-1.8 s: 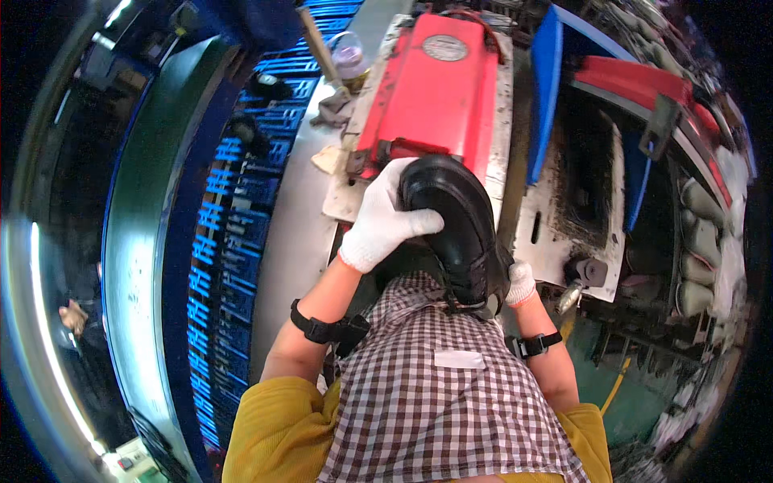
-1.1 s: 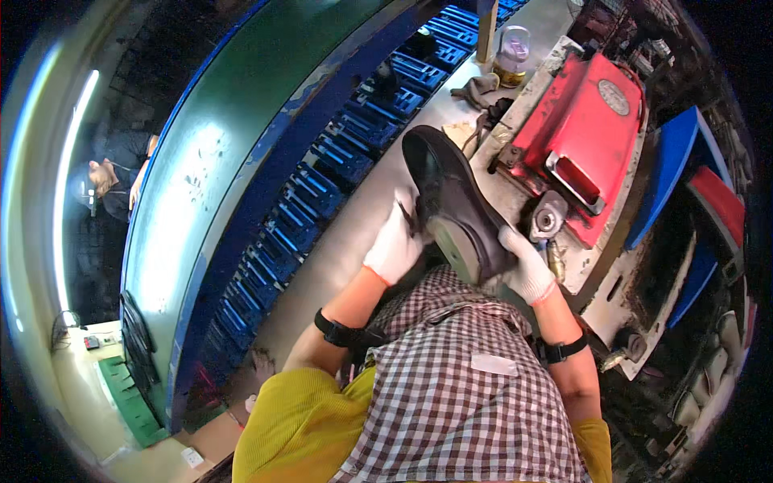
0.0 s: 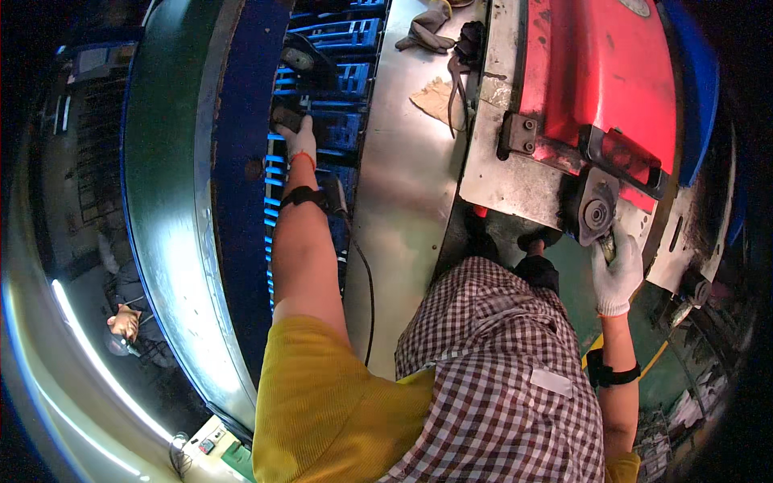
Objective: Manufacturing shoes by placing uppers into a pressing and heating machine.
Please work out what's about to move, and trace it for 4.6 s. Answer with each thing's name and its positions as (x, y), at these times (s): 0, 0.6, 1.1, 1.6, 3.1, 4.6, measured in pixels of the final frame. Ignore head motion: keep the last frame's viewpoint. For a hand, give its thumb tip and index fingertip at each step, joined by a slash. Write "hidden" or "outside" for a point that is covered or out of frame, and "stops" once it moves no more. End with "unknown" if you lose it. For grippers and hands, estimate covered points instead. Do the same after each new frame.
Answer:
black leather shoe on a last: (287, 118) (300, 129) stops
left hand: (304, 117)/(275, 129) (390, 202)/(365, 184) (402, 214)/(368, 189) (407, 213)/(369, 188) (411, 211)/(370, 185) (459, 348)/(448, 353)
right hand: (599, 245)/(615, 219) (593, 231)/(605, 213) (592, 221)/(603, 209) (592, 219)/(604, 205) (595, 218)/(607, 207) (611, 198)/(617, 176)

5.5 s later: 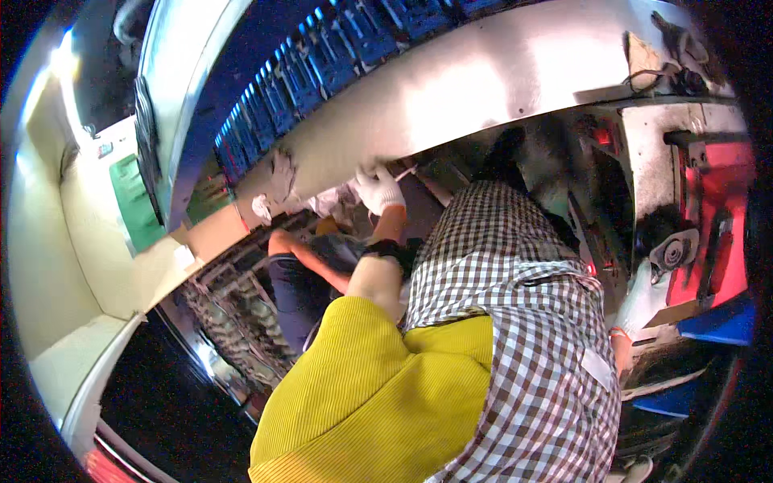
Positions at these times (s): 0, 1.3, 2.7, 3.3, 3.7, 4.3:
black leather shoe on a last: hidden (272, 46) (706, 357) (682, 364) hidden hidden
left hand: (379, 165)/(359, 166) (280, 37)/(293, 32) unknown
right hand: (651, 260)/(661, 256) (651, 280)/(655, 280) (693, 346)/(708, 353) (653, 411)/(653, 408) (607, 404)/(611, 387) (606, 394)/(598, 391)

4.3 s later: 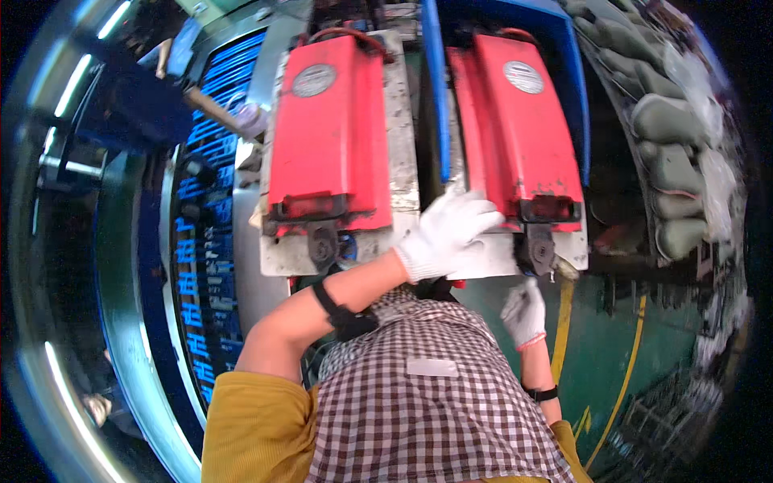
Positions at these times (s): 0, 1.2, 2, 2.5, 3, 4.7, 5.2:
black leather shoe on a last: hidden hidden (254, 218) (217, 274) (199, 255) hidden hidden
red press lid with black handle: (329, 135) (279, 118) (268, 62) stops
metal cam latch with brass-colored handle: (324, 254) (304, 274) (291, 291) stops
metal cam latch with brass-colored handle: (540, 260) (576, 262) stops
left hand: (472, 242)/(492, 218) (288, 151)/(279, 135) (259, 275)/(258, 254) (218, 260)/(224, 260) (214, 256)/(209, 262) (382, 388)/(388, 371) (374, 372)/(373, 366)
right hand: (531, 281)/(520, 292) (315, 252)/(324, 252) (287, 242)/(287, 214) (318, 256)/(313, 236) (321, 255)/(315, 242) unknown

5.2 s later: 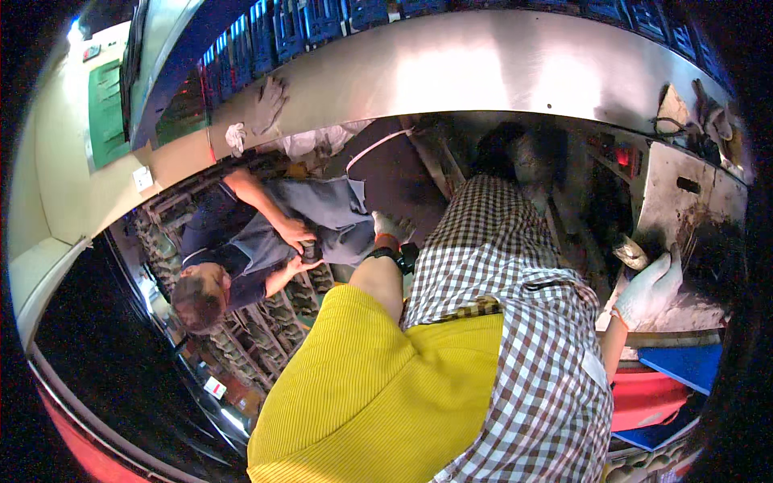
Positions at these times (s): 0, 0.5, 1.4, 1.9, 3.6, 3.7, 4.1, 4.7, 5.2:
black leather shoe on a last: hidden hidden hidden hidden hidden hidden (413, 74) (429, 70) (666, 146)
left hand: (402, 205)/(403, 193) (351, 94)/(360, 99) (358, 191)/(351, 184) (367, 192)/(352, 183) (465, 100)/(467, 79) (465, 100)/(467, 79) (472, 120)/(467, 83) (416, 91)/(417, 50) (658, 137)/(660, 128)
right hand: (668, 253)/(676, 248) (659, 251)/(667, 244) (659, 245)/(663, 245) (657, 242)/(663, 241) (636, 242)/(647, 239) (636, 242)/(647, 239) (634, 244)/(643, 240) (641, 259)/(651, 255) (640, 229)/(686, 205)

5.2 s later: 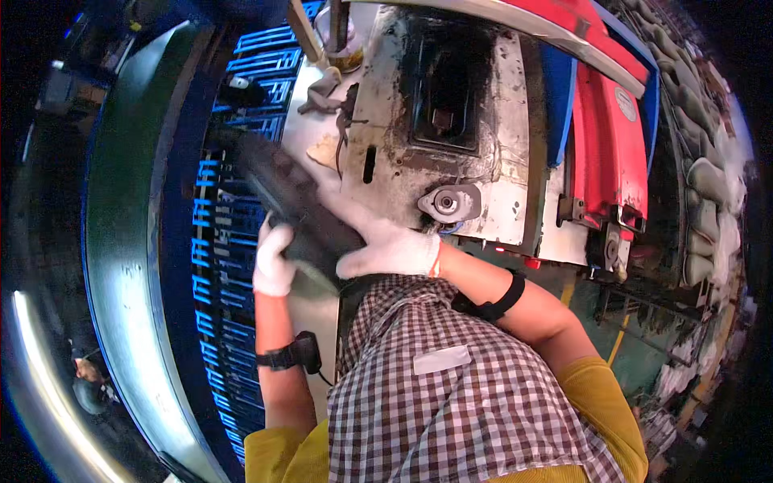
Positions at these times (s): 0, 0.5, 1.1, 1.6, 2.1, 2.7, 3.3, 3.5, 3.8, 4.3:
black leather shoe on a last: hidden hidden hidden hidden hidden hidden hidden (606, 180) (578, 192) (440, 236)
black leather shoe on a last: (296, 211) (450, 82) hidden hidden hidden hidden hidden hidden hidden hidden
red press lid with black handle: (568, 24) (526, 16) (476, 80) (452, 85) (453, 89) (453, 82) stops
red press lid with black handle: (610, 145) (610, 145) (610, 145) (610, 145) (610, 145) (611, 143) (656, 146) (673, 139) (645, 99) (645, 99)
metal cam latch with brass-colored handle: (444, 211) (444, 211) (444, 211) (442, 229) (470, 236) (459, 218) stops
metal cam latch with brass-colored handle: (614, 260) (614, 260) (614, 260) (614, 260) (614, 260) (592, 264) (602, 260) stops
left hand: (287, 227)/(295, 196) outside (554, 75)/(511, 73) (490, 175)/(468, 158) (480, 184)/(456, 171) (610, 232)/(627, 212) (707, 165)/(714, 160) (711, 151)/(713, 115) (560, 97)/(537, 88) (411, 227)/(353, 165)
right hand: (350, 256)/(338, 182) (419, 92)/(448, 65) (496, 179)/(492, 174) (421, 233)/(394, 238) (449, 241)/(445, 248) (583, 271)/(589, 275) (582, 171)/(602, 157) (620, 177)/(613, 170) (604, 237)/(576, 213) (508, 245)/(457, 223)

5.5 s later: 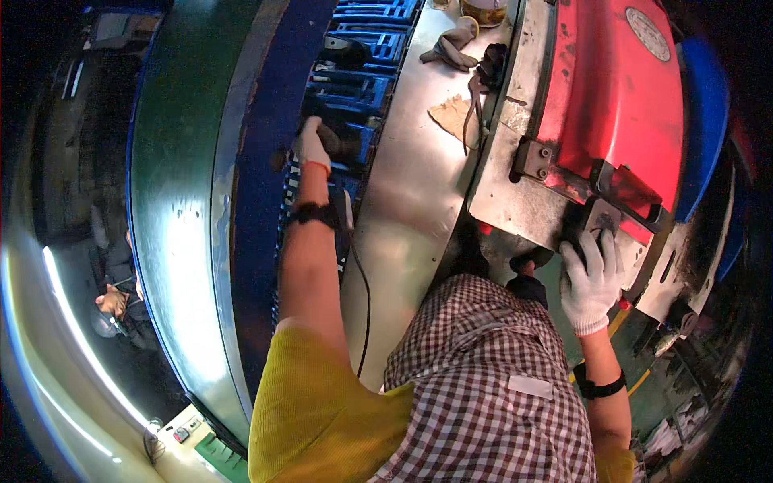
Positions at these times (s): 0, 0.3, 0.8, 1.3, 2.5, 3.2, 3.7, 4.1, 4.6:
black leather shoe on a last: (329, 139) (316, 118) stops
black leather shoe on a last: hidden hidden (286, 263) (356, 278) (684, 215) hidden hidden hidden hidden
red press lid with black handle: (616, 103) (616, 103) (616, 103) (616, 103) (616, 103) (616, 103) (616, 103) (616, 103) (569, 95)
metal cam latch with brass-colored handle: (598, 229) (598, 229) (598, 229) (598, 229) (598, 229) (598, 229) (598, 229) (566, 268) (550, 256)
metal cam latch with brass-colored handle: (674, 331) (674, 331) (674, 331) (674, 331) (674, 331) (652, 323) (652, 312) (664, 326) (664, 326)
left hand: (316, 117)/(322, 125) (311, 138)/(291, 148) (284, 267)/(276, 265) (344, 308)/(365, 269) unknown
right hand: (573, 267)/(570, 244) (574, 262)/(568, 238) (585, 262)/(575, 236) (555, 274)/(555, 251) (668, 216)/(691, 207) (637, 325)/(626, 314) (647, 329)/(637, 323) (567, 271)/(563, 257) (534, 248)/(538, 246)

